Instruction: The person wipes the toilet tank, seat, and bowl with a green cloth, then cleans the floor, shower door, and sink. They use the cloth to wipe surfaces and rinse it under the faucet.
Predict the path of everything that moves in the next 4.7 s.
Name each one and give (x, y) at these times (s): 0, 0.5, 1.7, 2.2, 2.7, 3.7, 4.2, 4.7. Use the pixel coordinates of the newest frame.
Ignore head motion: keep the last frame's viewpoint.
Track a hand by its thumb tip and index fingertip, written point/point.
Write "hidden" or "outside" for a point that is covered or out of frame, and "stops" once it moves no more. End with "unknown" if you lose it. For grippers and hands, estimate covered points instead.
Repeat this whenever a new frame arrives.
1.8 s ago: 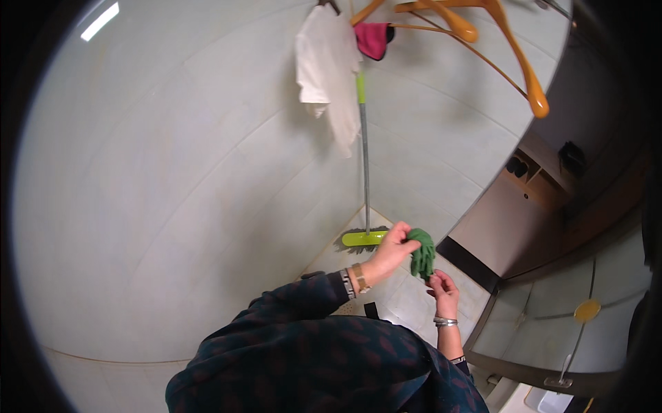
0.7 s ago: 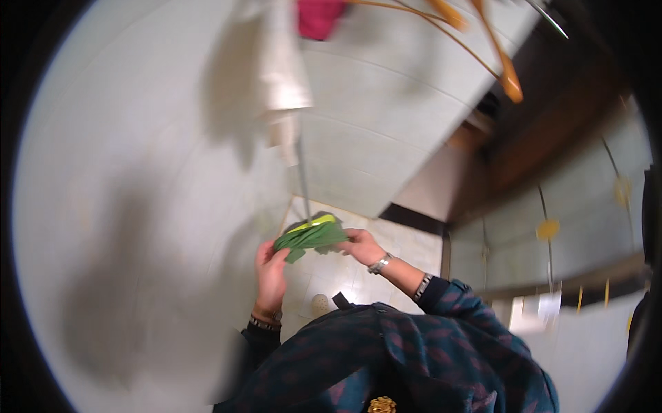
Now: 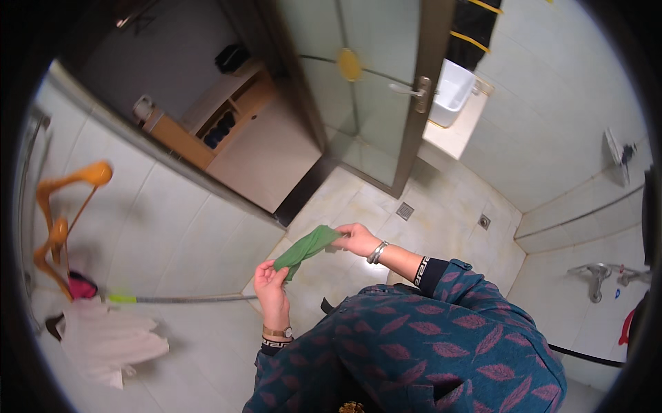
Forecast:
green cloth: (306, 248) (261, 266) (395, 154) (397, 139) (302, 155) (88, 65) (128, 122) (70, 85)
frosted glass door with metal frame: (357, 67) (357, 67) (221, 78) (220, 94) (193, 113) (132, 124) (134, 121) (136, 101)
left hand: (284, 264)/(274, 255) (236, 273)/(227, 257) (370, 170)/(369, 149) (349, 185)/(340, 162) (233, 201)/(177, 204) (126, 236)/(124, 237) (116, 226)/(120, 228) (119, 219)/(116, 218)
right hand: (332, 239)/(333, 240) (288, 273)/(289, 263) (408, 157)/(405, 155) (406, 143)/(405, 143) (316, 159)/(312, 151) (103, 77)/(97, 60) (138, 128)/(131, 101) (79, 95)/(73, 74)

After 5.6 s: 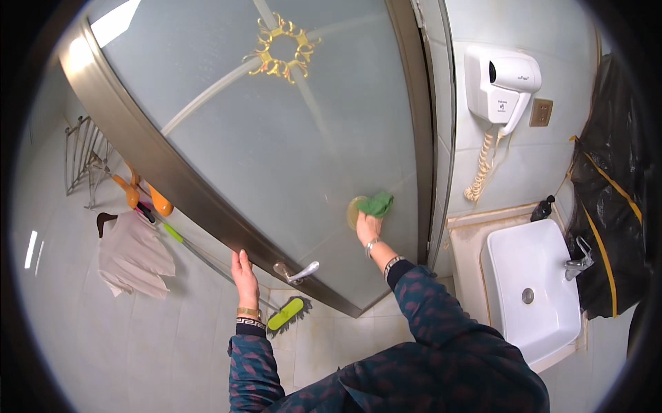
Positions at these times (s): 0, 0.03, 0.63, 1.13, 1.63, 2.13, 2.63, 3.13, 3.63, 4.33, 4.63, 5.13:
green cloth: (376, 204) (377, 201) (405, 162) (328, 246) (361, 232) (292, 232) (384, 231) (384, 260) (358, 282) (397, 208) (362, 271) (469, 253)
frosted glass door with metal frame: (310, 160) (312, 160) (310, 179) (312, 188) (315, 193) (312, 189) (316, 201) (325, 206) (329, 204) (332, 200) (333, 197) (351, 204)
left hand: (242, 252)/(242, 246) (242, 252)/(242, 246) (245, 261)/(251, 260) (249, 266)/(254, 265) (253, 268)/(260, 268) (252, 264)/(259, 266) (254, 271)/(256, 265) (251, 282)/(258, 280) (249, 283)/(253, 275) (246, 283)/(249, 276) (246, 281)/(249, 273) (305, 342)/(298, 333)
right hand: (362, 202)/(369, 196) (362, 202)/(368, 197) (387, 161)/(393, 154) (320, 257)/(328, 264) (358, 229)/(358, 233) (285, 248)/(293, 247) (375, 235)/(378, 236) (374, 262)/(376, 265) (349, 283)/(354, 287) (384, 219)/(395, 213) (358, 275)/(363, 269) (470, 261)/(475, 249)

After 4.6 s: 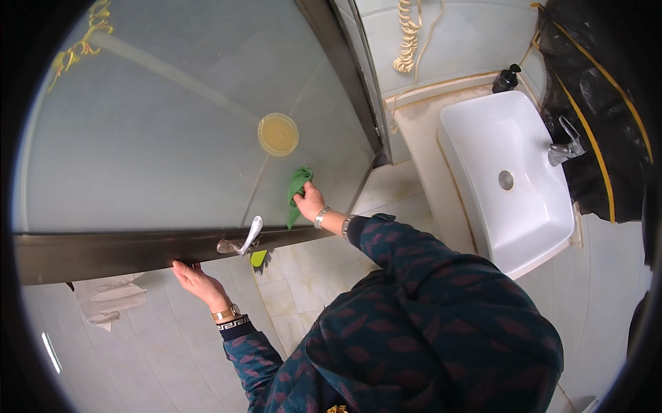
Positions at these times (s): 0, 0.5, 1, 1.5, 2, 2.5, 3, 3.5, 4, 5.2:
green cloth: (299, 188) (421, 134) (456, 227) (515, 289) (555, 203) (511, 193) (496, 172) (452, 154) (488, 135) (489, 173)
frosted glass door with metal frame: (217, 134) (242, 130) stops
left hand: (174, 263)/(178, 249) (266, 285)/(258, 278) (333, 275)/(329, 262) (359, 274)/(358, 264) (466, 274)/(467, 262) (492, 237)/(494, 225) (487, 232)/(491, 226) (477, 237)/(482, 226) (479, 234)/(484, 226) (474, 232)/(479, 224)
right hand: (295, 194)/(300, 186) (425, 144)/(428, 128) (461, 247)/(465, 230) (529, 289)/(532, 283) (551, 217)/(554, 201) (513, 215)/(512, 196) (487, 187)/(492, 168) (451, 174)/(448, 152) (491, 150)/(491, 133) (495, 179)/(487, 175)

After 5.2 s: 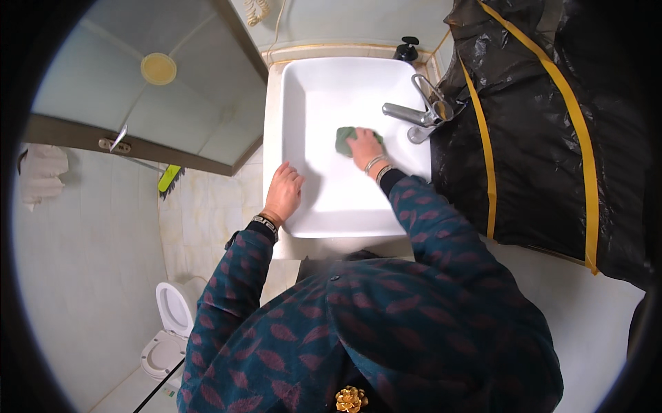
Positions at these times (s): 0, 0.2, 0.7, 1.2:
green cloth: (352, 140) (344, 162) (349, 168) (353, 168)
left hand: (295, 187)/(303, 181) (295, 186)/(302, 182) (293, 187)/(300, 177) (335, 188)/(342, 161)
right hand: (355, 148)/(348, 142) (347, 173)/(342, 167) (412, 88)/(414, 83) (414, 94)/(412, 79)

